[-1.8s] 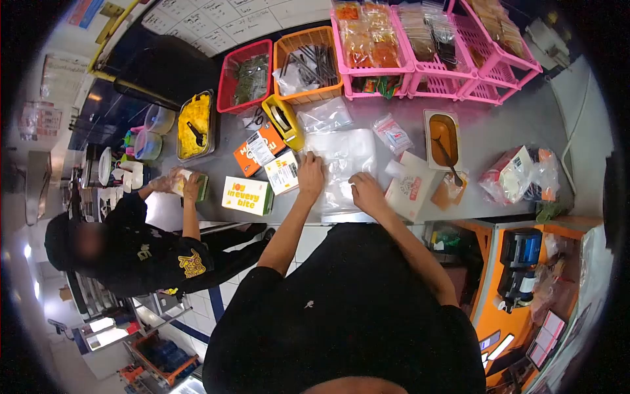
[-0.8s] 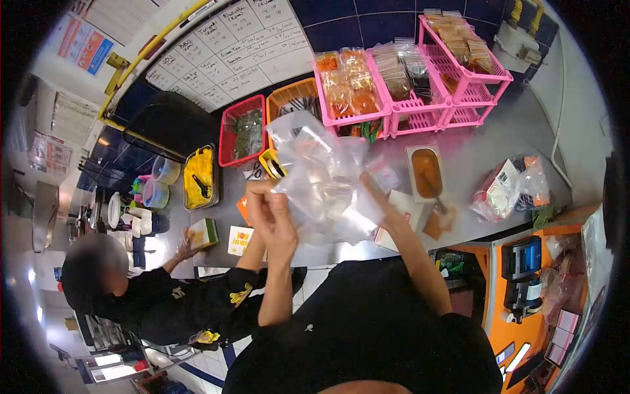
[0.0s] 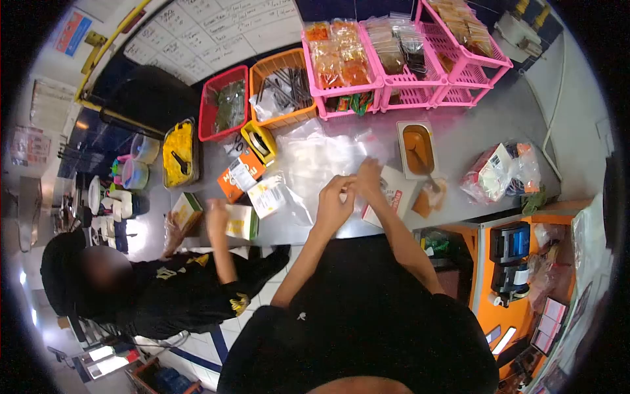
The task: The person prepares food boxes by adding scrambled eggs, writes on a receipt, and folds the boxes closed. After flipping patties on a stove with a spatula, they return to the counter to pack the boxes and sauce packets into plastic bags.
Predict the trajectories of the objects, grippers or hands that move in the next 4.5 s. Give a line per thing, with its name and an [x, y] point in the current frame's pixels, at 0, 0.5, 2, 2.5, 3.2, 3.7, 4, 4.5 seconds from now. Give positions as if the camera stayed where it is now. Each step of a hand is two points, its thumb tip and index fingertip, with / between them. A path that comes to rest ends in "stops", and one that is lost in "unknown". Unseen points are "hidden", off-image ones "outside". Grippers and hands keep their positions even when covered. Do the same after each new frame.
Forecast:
clear plastic carrier bag: [317, 187] [318, 186] [298, 219] [291, 219] [324, 208] [323, 165] [315, 181] [381, 168]
left hand: [349, 188]/[350, 177] [343, 176]/[343, 173] [356, 204]/[354, 203] [335, 193]/[332, 188] [333, 180]/[331, 182] [272, 167]/[277, 175] [283, 139]/[292, 142] [251, 97]/[251, 97]
right hand: [354, 178]/[368, 159] [351, 171]/[359, 169] [363, 194]/[365, 187] [340, 191]/[348, 198] [347, 177]/[347, 179] [385, 175]/[388, 162] [354, 164]/[351, 138] [419, 161]/[423, 157]

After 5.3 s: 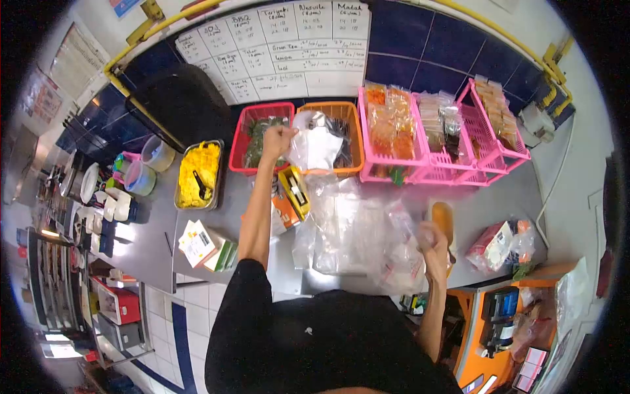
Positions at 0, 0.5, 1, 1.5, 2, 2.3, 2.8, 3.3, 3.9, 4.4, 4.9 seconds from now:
clear plastic carrier bag: [399, 251] [341, 207] [339, 188] [348, 195] [331, 199] [346, 198] [355, 189] [380, 207] [424, 330] [432, 324] [429, 322]
white and red food box with receipt: [402, 271] [402, 271] [402, 271] [402, 271] [402, 271] [402, 271] [402, 271] [402, 271] [402, 271] [408, 264] [419, 268]
left hand: [294, 132]/[292, 134] [300, 144]/[300, 145] [271, 134]/[273, 135] [310, 146]/[306, 148] [315, 154]/[305, 161] [324, 162]/[322, 165] [315, 173]/[307, 152] [346, 123]/[338, 113] [420, 315]/[428, 301] [401, 252]/[394, 255] [418, 274]/[426, 264]
right hand: [422, 236]/[425, 232] [326, 169]/[322, 143] [344, 157]/[343, 151] [356, 167]/[367, 151] [346, 161]/[342, 161] [365, 153]/[366, 149] [379, 155]/[375, 149] [422, 201]/[425, 202] [448, 333]/[442, 329] [464, 314]/[458, 315] [456, 313]/[451, 314]

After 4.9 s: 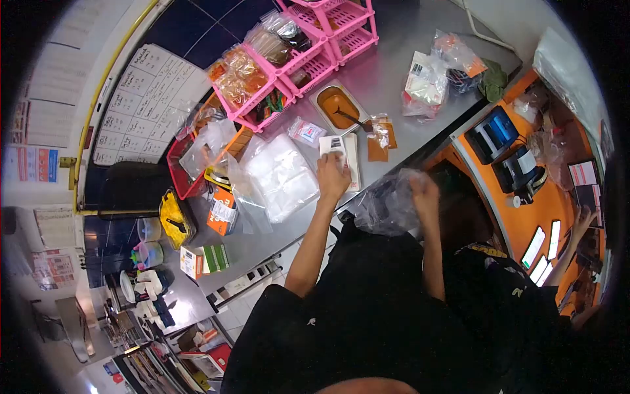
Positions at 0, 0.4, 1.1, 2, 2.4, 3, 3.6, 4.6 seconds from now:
clear plastic carrier bag: [387, 205] [388, 201] [388, 204] [294, 223] [269, 220] [287, 184] [268, 201] [308, 206]
white and red food box with receipt: [341, 161] [341, 161] [341, 158] [315, 182] [291, 194] [287, 192] [290, 201] [318, 205]
left hand: [341, 166]/[338, 153] [336, 170]/[329, 156] [362, 165]/[332, 150] [321, 183]/[304, 185] [307, 227]/[292, 209] [272, 209]/[266, 219] [281, 212]/[267, 189] [311, 174]/[303, 174]
right hand: [411, 178]/[412, 182] [412, 175]/[411, 177] [412, 171]/[420, 166] [275, 309]/[277, 299] [266, 216]/[261, 200] [325, 124]/[324, 135] [254, 209]/[257, 201] [279, 185]/[275, 182]

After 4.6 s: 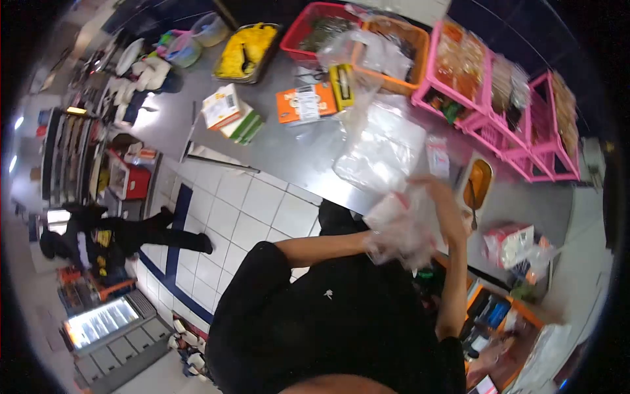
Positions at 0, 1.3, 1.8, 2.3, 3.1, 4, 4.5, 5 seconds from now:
clear plastic carrier bag: [404, 227] [383, 155] [381, 153] [377, 149] [399, 168] [390, 160] [383, 157] [384, 155]
white and red food box with receipt: [399, 225] [387, 168] [383, 164] [384, 159] [402, 169] stops
left hand: [426, 204]/[422, 195] [305, 62]/[307, 61] [308, 75]/[308, 76] [306, 70]/[311, 67] [392, 155]/[394, 151] [389, 152]/[390, 154] stops
right hand: [421, 196]/[415, 185] [391, 174]/[403, 166] [397, 165]/[405, 163] [397, 160]/[399, 158] [395, 174]/[403, 159] [395, 153]/[397, 153] stops

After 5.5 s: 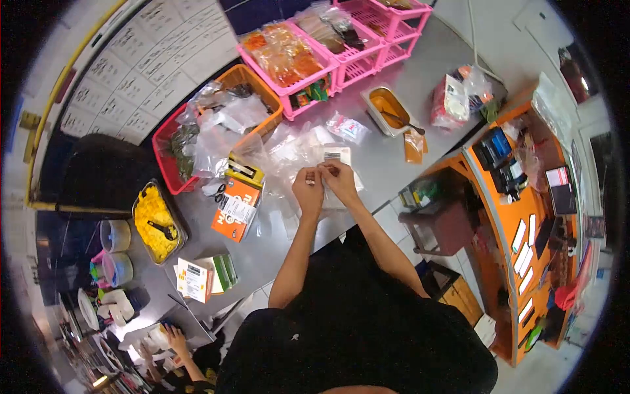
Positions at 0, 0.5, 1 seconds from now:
clear plastic carrier bag: [325, 172] [327, 166] [369, 153]
left hand: [319, 170]/[317, 171] [324, 178]/[322, 174] [378, 166]/[378, 157]
right hand: [322, 167]/[320, 164] [329, 174]/[329, 173] [365, 178]/[371, 159]

